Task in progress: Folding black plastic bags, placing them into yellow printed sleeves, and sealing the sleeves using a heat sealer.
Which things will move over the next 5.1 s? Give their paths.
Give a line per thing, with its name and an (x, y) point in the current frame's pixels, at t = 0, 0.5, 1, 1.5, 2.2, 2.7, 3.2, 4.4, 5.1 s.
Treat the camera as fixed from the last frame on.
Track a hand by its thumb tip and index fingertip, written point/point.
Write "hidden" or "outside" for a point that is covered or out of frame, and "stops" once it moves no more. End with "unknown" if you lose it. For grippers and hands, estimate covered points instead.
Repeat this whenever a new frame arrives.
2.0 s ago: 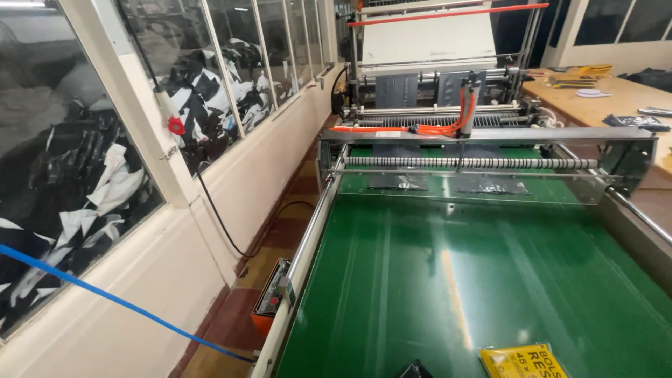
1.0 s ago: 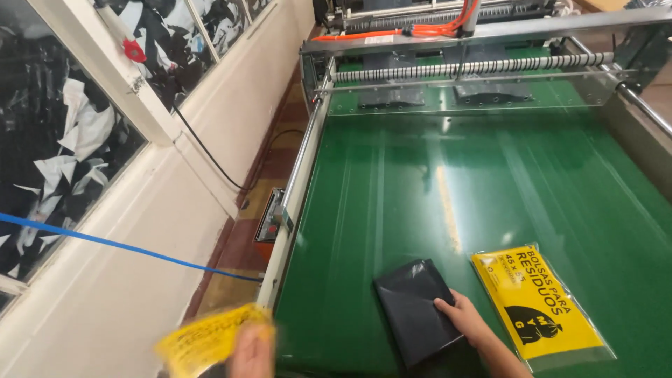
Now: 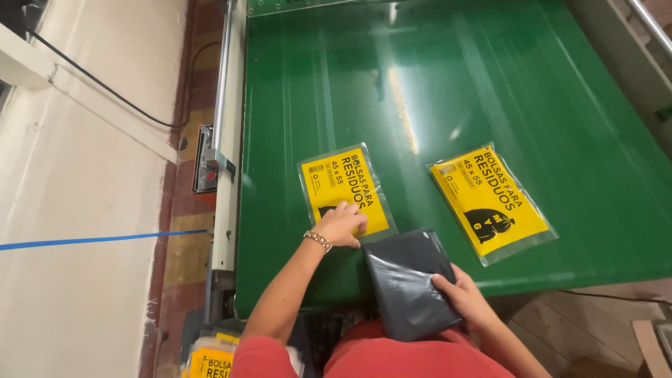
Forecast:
folded black plastic bags: (412, 285) (410, 282) (401, 273) (383, 275) (389, 263) (381, 268) (396, 285) hidden hidden
yellow printed sleeve: (344, 194) (345, 195) (347, 199) (346, 199) (347, 197) (352, 200) (386, 245) outside outside
left hand: (359, 246)/(360, 234) (361, 225)/(356, 229) (380, 229)/(371, 224) (382, 231)/(381, 227) (363, 240)/(353, 233) (331, 251)/(328, 252) unknown
right hand: (433, 276)/(429, 268) (431, 279)/(427, 269) (421, 270)/(421, 256) (394, 254)/(396, 245) (391, 229)/(395, 226) (401, 225)/(404, 231) (435, 268)/(439, 273) outside outside

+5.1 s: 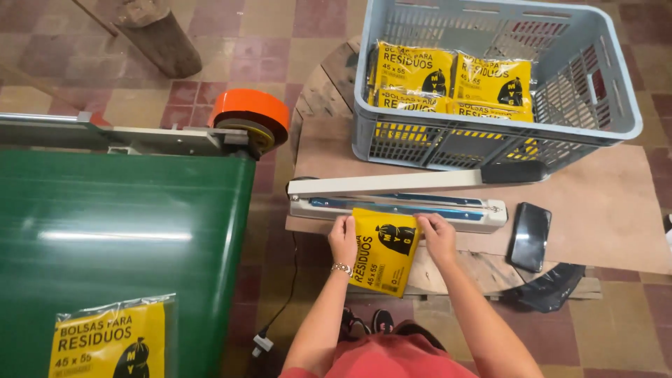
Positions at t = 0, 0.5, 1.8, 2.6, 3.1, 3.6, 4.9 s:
yellow printed sleeve: (382, 251) (382, 249) (381, 244) (382, 244) (382, 243) (382, 240) (307, 286)
left hand: (351, 219)/(354, 223) (348, 214)/(353, 220) (370, 216)/(363, 216) (376, 222)/(364, 213) (376, 220)/(364, 213) (376, 220)/(364, 213) (279, 327)/(261, 320)
right hand: (416, 217)/(413, 217) (414, 205)/(421, 205) (385, 181)/(398, 189) (385, 180)/(400, 190) (385, 180)/(401, 190) (384, 181)/(398, 188) (279, 286)/(292, 277)

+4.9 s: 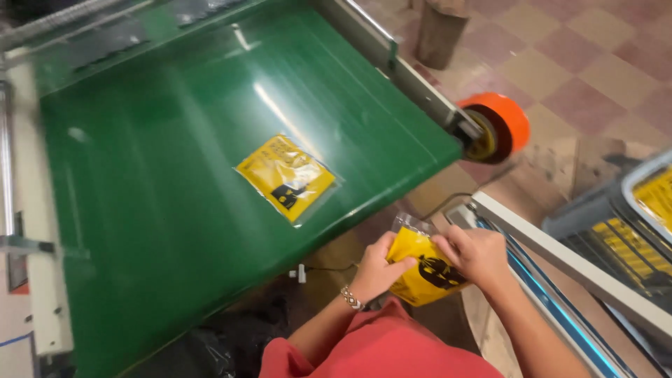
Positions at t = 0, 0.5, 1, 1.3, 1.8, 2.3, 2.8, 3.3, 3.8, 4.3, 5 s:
yellow printed sleeve: (425, 265) (406, 249) (507, 281) outside outside stops
yellow printed sleeve filled with bags: (286, 176) (286, 176) (285, 168) (293, 164) (305, 183) (513, 311) (518, 325) (512, 317) (512, 315) (515, 312) (518, 308)
left hand: (416, 261)/(406, 244) (383, 210)/(384, 195) (321, 172)/(325, 169) (324, 169)/(322, 174) (315, 168)/(313, 168) (494, 264)/(490, 262) (502, 273)/(504, 276) (500, 261)/(500, 265) (500, 257)/(499, 262) (503, 254)/(501, 260) (508, 257)/(506, 266)
right hand: (440, 238)/(452, 243) (417, 256)/(415, 243) (578, 290)/(578, 289) outside outside (510, 326)/(523, 310) (550, 330)/(548, 326) (569, 324)/(562, 324) (574, 325)/(579, 330) (575, 263)/(578, 273) (576, 273)/(571, 284)

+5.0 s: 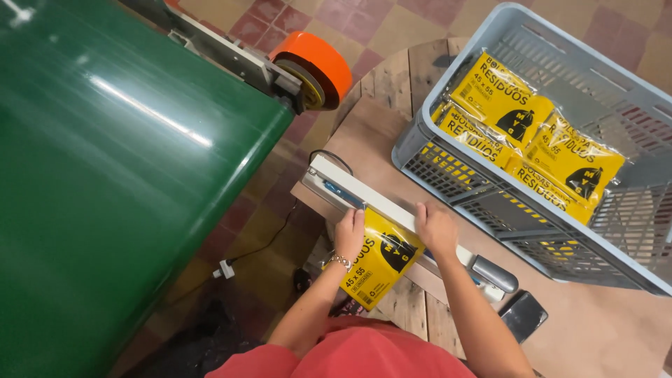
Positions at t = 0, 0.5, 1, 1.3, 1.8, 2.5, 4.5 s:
yellow printed sleeve filled with bags: (379, 258) (380, 257) (381, 257) (379, 262) (396, 276) (543, 285) hidden
white heat sealer with lever arm: (410, 227) (408, 227) (410, 227) (411, 229) (438, 249) (485, 301) (485, 301)
left hand: (361, 211)/(364, 218) (382, 232)/(374, 224) (381, 235)/(373, 224) (380, 235)/(372, 225) (383, 261)/(376, 244) (405, 361)/(391, 320) outside
right hand: (419, 204)/(422, 211) (418, 205)/(422, 214) (418, 204)/(421, 215) (420, 203)/(422, 213) (418, 231)/(418, 218) (583, 313)/(591, 291) (386, 124)/(387, 131)

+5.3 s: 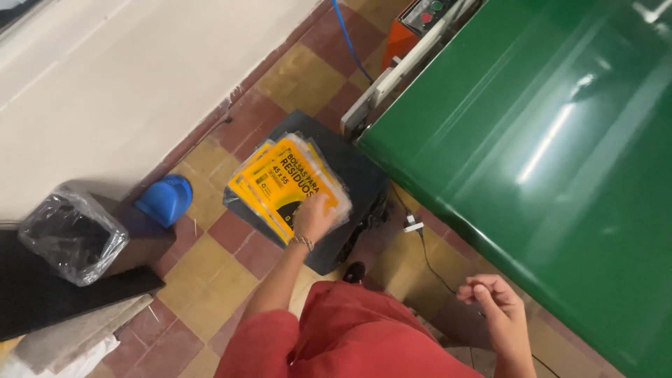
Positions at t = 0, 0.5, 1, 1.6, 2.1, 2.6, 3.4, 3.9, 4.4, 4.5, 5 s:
small yellow plastic scrap: hidden hidden hidden hidden hidden hidden hidden hidden (247, 217) (254, 235) hidden
left hand: (331, 209)/(327, 200) (293, 157)/(284, 148) (286, 154)/(283, 151) (288, 160)/(291, 158) (288, 178)/(289, 176) (267, 160)/(271, 166) (289, 171)/(284, 160) (280, 164)/(271, 157) (244, 216)/(236, 214) (251, 238)/(244, 234) (143, 299)/(148, 302)
right hand: (478, 286)/(469, 283) (462, 279)/(454, 278) (451, 274)/(443, 273) (428, 242)/(427, 247) (310, 169)/(307, 164) (288, 162)/(282, 147) (293, 144)/(297, 146) (289, 143)/(287, 142) (252, 216)/(252, 214) (261, 233)/(262, 230) (211, 295)/(212, 293)

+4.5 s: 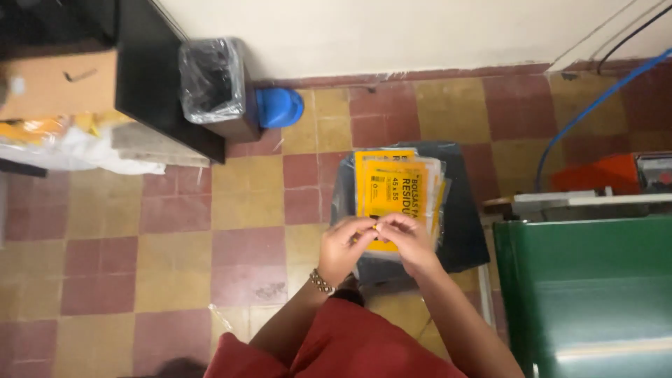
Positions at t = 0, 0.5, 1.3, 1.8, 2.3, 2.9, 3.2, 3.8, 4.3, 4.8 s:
left hand: (378, 230)/(377, 223) (251, 190)/(252, 195) (153, 32)/(150, 36) (270, 171)/(260, 178) (355, 368)/(351, 360) outside (547, 353)/(574, 351) (544, 319)/(550, 319) (564, 321)/(567, 321) outside
right hand: (376, 226)/(377, 224) (306, 239)/(303, 235) (291, 190)/(286, 192) (315, 264)/(310, 258) outside outside outside outside outside outside

